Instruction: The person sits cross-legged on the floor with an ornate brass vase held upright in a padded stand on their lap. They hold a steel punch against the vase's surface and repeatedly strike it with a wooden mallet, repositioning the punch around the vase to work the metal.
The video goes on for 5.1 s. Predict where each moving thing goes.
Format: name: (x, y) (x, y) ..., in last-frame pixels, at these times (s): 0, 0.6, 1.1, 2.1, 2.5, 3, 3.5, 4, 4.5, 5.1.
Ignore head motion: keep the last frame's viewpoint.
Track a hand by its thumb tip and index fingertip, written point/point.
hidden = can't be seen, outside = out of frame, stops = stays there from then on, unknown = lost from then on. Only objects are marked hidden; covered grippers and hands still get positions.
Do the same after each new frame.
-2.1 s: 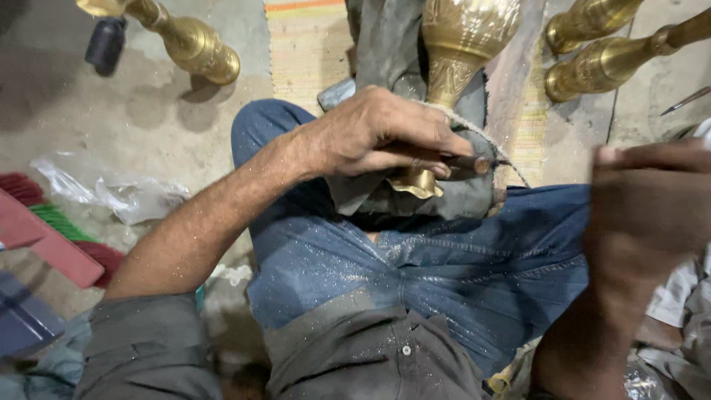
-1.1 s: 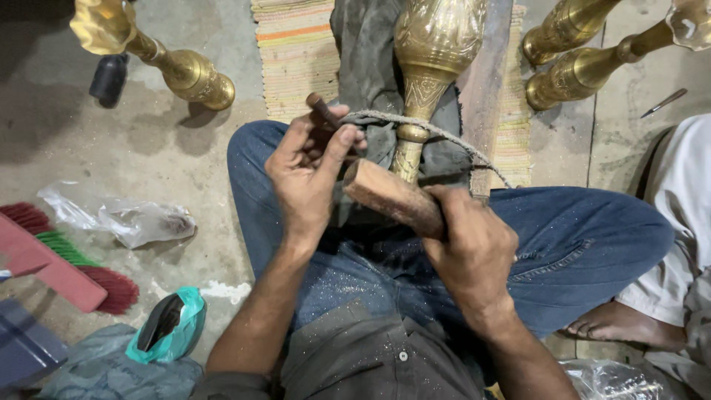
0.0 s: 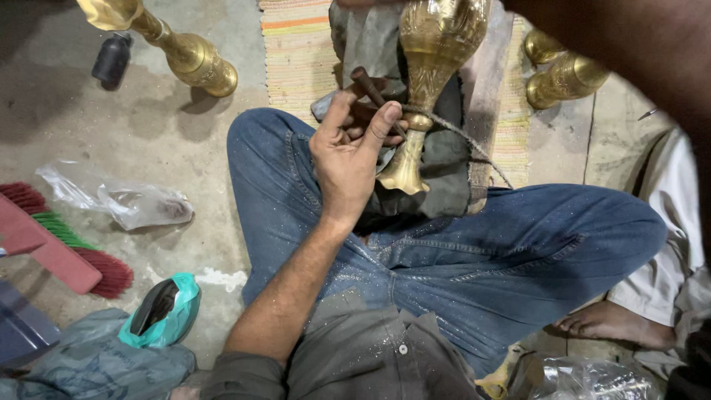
steel punch: (379, 101) (379, 100) (374, 100) (372, 115) (373, 119) (370, 118) (363, 116) (362, 123) (361, 128) (361, 130)
left hand: (390, 114)/(382, 92) (393, 112)/(383, 90) (392, 117)/(382, 99) (382, 120)/(371, 101) (382, 121)/(372, 100) (383, 127)/(372, 108) (379, 124)/(366, 108) (378, 134)/(362, 115) (377, 133)/(360, 115) (373, 130)/(357, 115)

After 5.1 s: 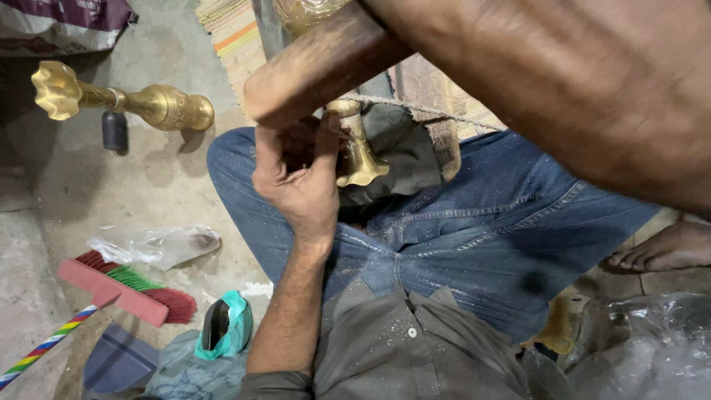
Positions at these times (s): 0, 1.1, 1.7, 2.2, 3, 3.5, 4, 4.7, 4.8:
steel punch: (317, 126) hidden hidden hidden (361, 143) (369, 134) (377, 124) (384, 127) (362, 131)
wooden mallet stick: hidden (374, 62) (404, 75) (479, 51) (520, 55) (519, 76) (560, 60) (572, 67) (530, 91)
left hand: (329, 121)/(306, 112) (340, 125)/(315, 116) (347, 134)/(321, 126) (366, 130)/(345, 118) (391, 125)/(365, 105) (391, 131)/(370, 110) (387, 130)/(366, 110) (391, 137)/(371, 114) (388, 139)/(368, 117)

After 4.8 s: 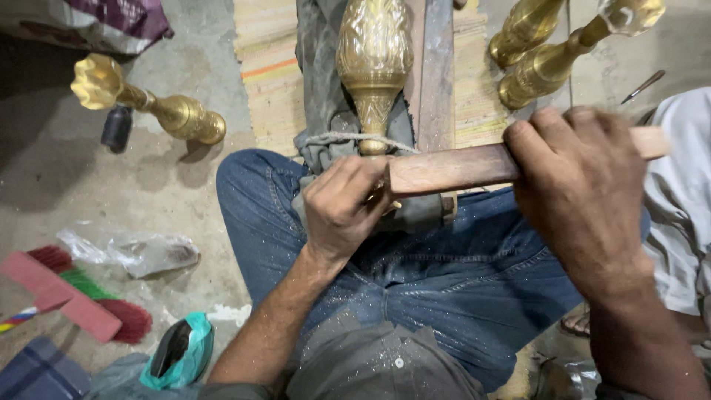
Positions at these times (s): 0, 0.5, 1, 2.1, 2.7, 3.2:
steel punch: (374, 169) (286, 169) (384, 136) (388, 124) stops
wooden mallet stick: (517, 161) (417, 229) (434, 214) (538, 56) (468, 91) (470, 88)
left hand: (394, 180)/(383, 158) (297, 168)/(289, 161) (394, 150)/(379, 113) (395, 148)/(388, 113) (396, 147)/(386, 124) (393, 147)/(388, 112)
right hand: (532, 151)/(526, 138) (413, 220)/(396, 197) (440, 220)/(425, 188) (489, 71)/(504, 52) (474, 97)/(496, 83) (477, 103)/(488, 83)

